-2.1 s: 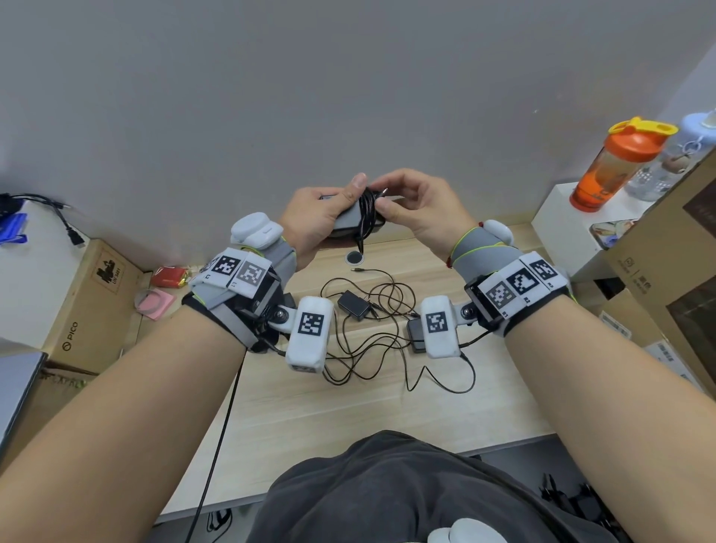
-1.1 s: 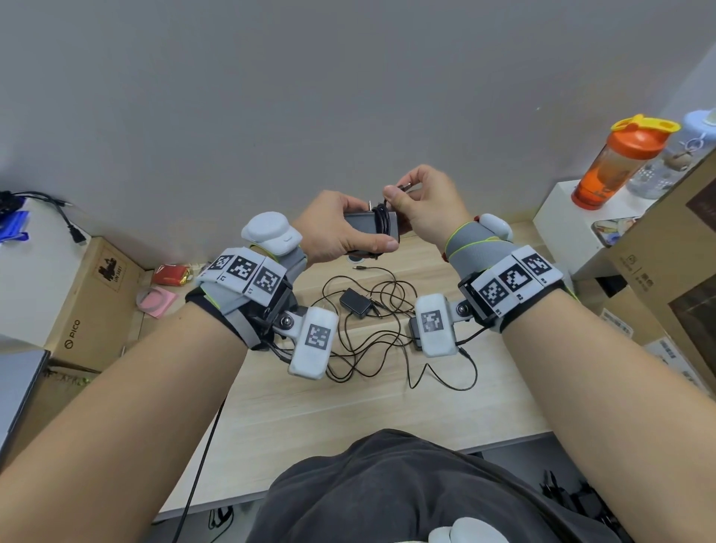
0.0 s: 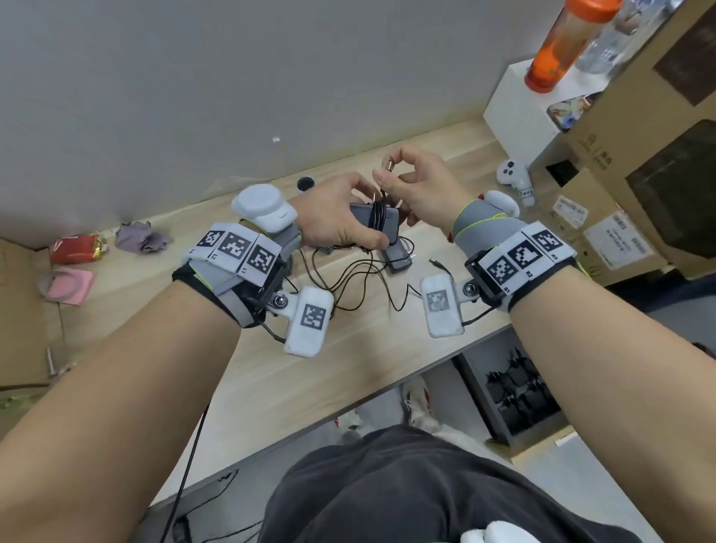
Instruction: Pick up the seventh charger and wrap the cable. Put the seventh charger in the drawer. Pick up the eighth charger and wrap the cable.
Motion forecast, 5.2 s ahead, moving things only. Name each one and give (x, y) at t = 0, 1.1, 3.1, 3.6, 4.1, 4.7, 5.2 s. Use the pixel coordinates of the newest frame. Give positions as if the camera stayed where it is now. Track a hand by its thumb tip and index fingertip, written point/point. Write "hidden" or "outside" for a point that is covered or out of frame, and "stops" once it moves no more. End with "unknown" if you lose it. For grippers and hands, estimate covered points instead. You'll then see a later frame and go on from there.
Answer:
black charger with cable (seventh): (375, 222) (583, 307) (481, 368) (491, 367) (491, 367) (491, 367) hidden
left hand: (399, 243)/(378, 200) (579, 302)/(554, 298) (478, 370)/(457, 363) (483, 374)/(479, 384) (492, 340)/(487, 347) (308, 280)/(302, 284) (236, 301)/(209, 287)
right hand: (373, 168)/(385, 173) (593, 292)/(579, 293) (483, 366)/(487, 358) (501, 364)/(502, 362) (523, 330)/(525, 333) (363, 248)/(364, 252) (301, 256)/(297, 257)

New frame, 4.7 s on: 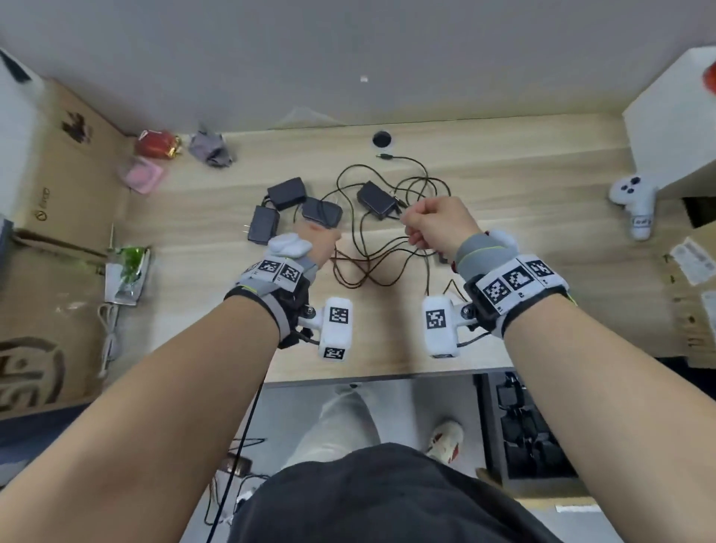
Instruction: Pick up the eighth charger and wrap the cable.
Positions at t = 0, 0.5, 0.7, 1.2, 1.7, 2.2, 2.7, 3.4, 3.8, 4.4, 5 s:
black charger with cable (eighth): (263, 224) (262, 215) (264, 218) (297, 111) outside outside (382, 9) outside outside outside outside
left hand: (341, 234)/(333, 236) (271, 234)/(252, 213) (275, 233)/(253, 220) (299, 153)/(293, 104) (399, 15)/outside outside (398, 3)/(395, 12) outside outside outside outside
right hand: (407, 218)/(406, 222) (343, 207)/(339, 208) (344, 201)/(338, 203) (308, 92)/(310, 105) outside (374, 32)/(368, 50) outside/(407, 18) (410, 4)/(404, 41) outside/(422, 16) outside outside/(360, 22)

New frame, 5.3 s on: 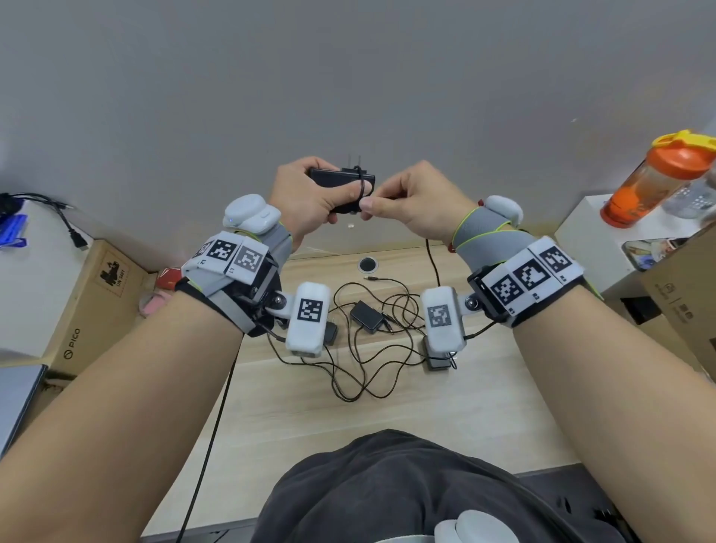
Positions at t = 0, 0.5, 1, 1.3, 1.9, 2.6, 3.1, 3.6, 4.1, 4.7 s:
black charger with cable (eighth): (345, 188) (361, 208) (372, 194) (354, 168) (358, 201) (366, 167) (344, 184) (370, 203) (378, 166) (344, 185)
left hand: (367, 185)/(342, 181) (382, 214)/(359, 199) (394, 199)/(372, 189) (377, 162)/(352, 164) (378, 209)/(356, 193) (390, 169)/(364, 164) (368, 184)/(339, 176) (390, 214)/(367, 195) (404, 165)/(374, 161) (366, 183)/(339, 175)
right hand: (359, 201)/(363, 215) (377, 171)/(389, 179) (390, 160)/(394, 186) (368, 195)/(363, 213) (383, 156)/(382, 169) (375, 190)/(373, 205) (363, 201)/(366, 211) (387, 163)/(396, 170) (389, 178)/(390, 201) (364, 205)/(368, 227)

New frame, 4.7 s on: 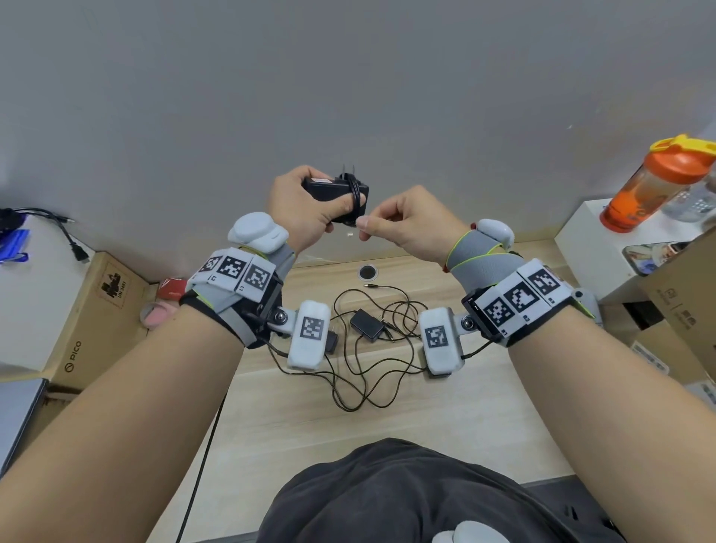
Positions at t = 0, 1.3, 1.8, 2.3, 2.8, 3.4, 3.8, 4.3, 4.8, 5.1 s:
black charger with cable (eighth): (339, 197) (357, 200) (364, 199) (366, 205) (362, 203) (360, 214) (370, 228) (374, 235) (375, 237) (379, 232)
left hand: (361, 195)/(334, 188) (357, 206)/(354, 187) (373, 210)/(363, 186) (371, 212)/(364, 191) (367, 207)/(360, 192) (356, 210)/(349, 218) (360, 222)/(368, 218) (401, 204)/(364, 241) (406, 226)/(361, 227) (396, 187)/(364, 218)
right hand: (359, 217)/(364, 238) (364, 214)/(367, 239) (379, 205)/(392, 202) (381, 199)/(391, 194) (375, 208)/(384, 189) (385, 190)/(378, 185) (400, 179)/(399, 194) (398, 176)/(401, 191) (385, 191)/(397, 197) (395, 215)/(393, 209)

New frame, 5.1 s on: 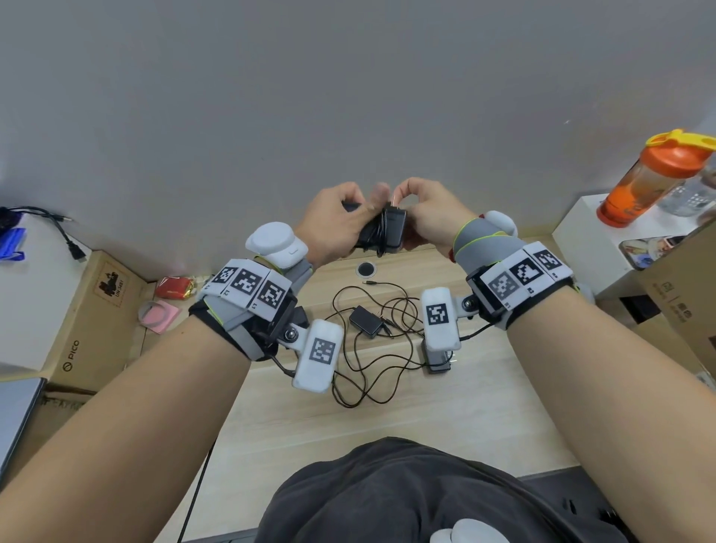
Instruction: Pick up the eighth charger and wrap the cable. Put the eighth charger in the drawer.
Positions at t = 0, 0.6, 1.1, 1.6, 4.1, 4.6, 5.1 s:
black charger with cable (eighth): (378, 227) (392, 255) (439, 308) (544, 393) (555, 498) (570, 515) (570, 515)
left hand: (394, 182)/(363, 214) (385, 225)/(377, 243) (439, 271)/(428, 299) (536, 367)/(514, 377) unknown
right hand: (393, 211)/(392, 205) (403, 220)/(395, 240) (441, 299)/(438, 305) (539, 399)/(549, 382) (562, 506)/(572, 487) (581, 508)/(577, 504) (525, 414)/(528, 421)

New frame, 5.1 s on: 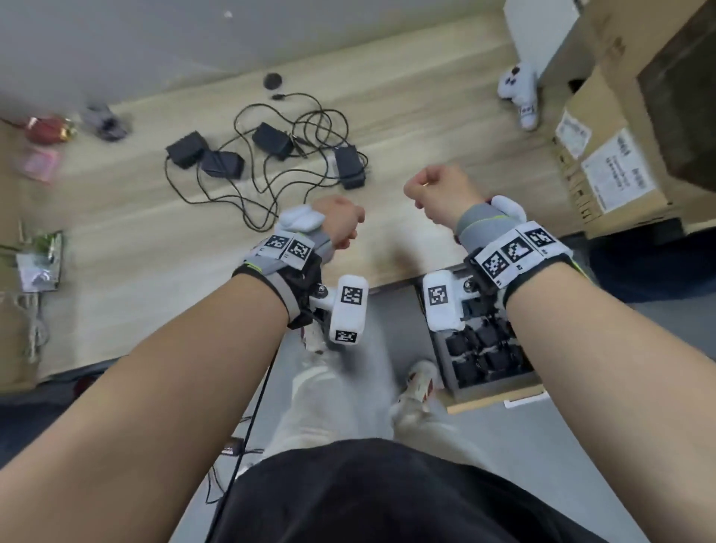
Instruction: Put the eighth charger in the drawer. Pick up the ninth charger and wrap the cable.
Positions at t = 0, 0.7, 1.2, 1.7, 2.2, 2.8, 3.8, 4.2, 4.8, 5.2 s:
black charger with cable (ninth): (349, 167) (340, 154) (306, 143) outside outside outside outside outside outside outside
left hand: (361, 219)/(360, 215) (207, 178)/(202, 169) (223, 139)/(215, 138) outside outside outside outside outside outside outside
right hand: (411, 190)/(413, 195) (325, 157)/(351, 150) (283, 145)/(309, 134) outside outside outside outside outside outside outside

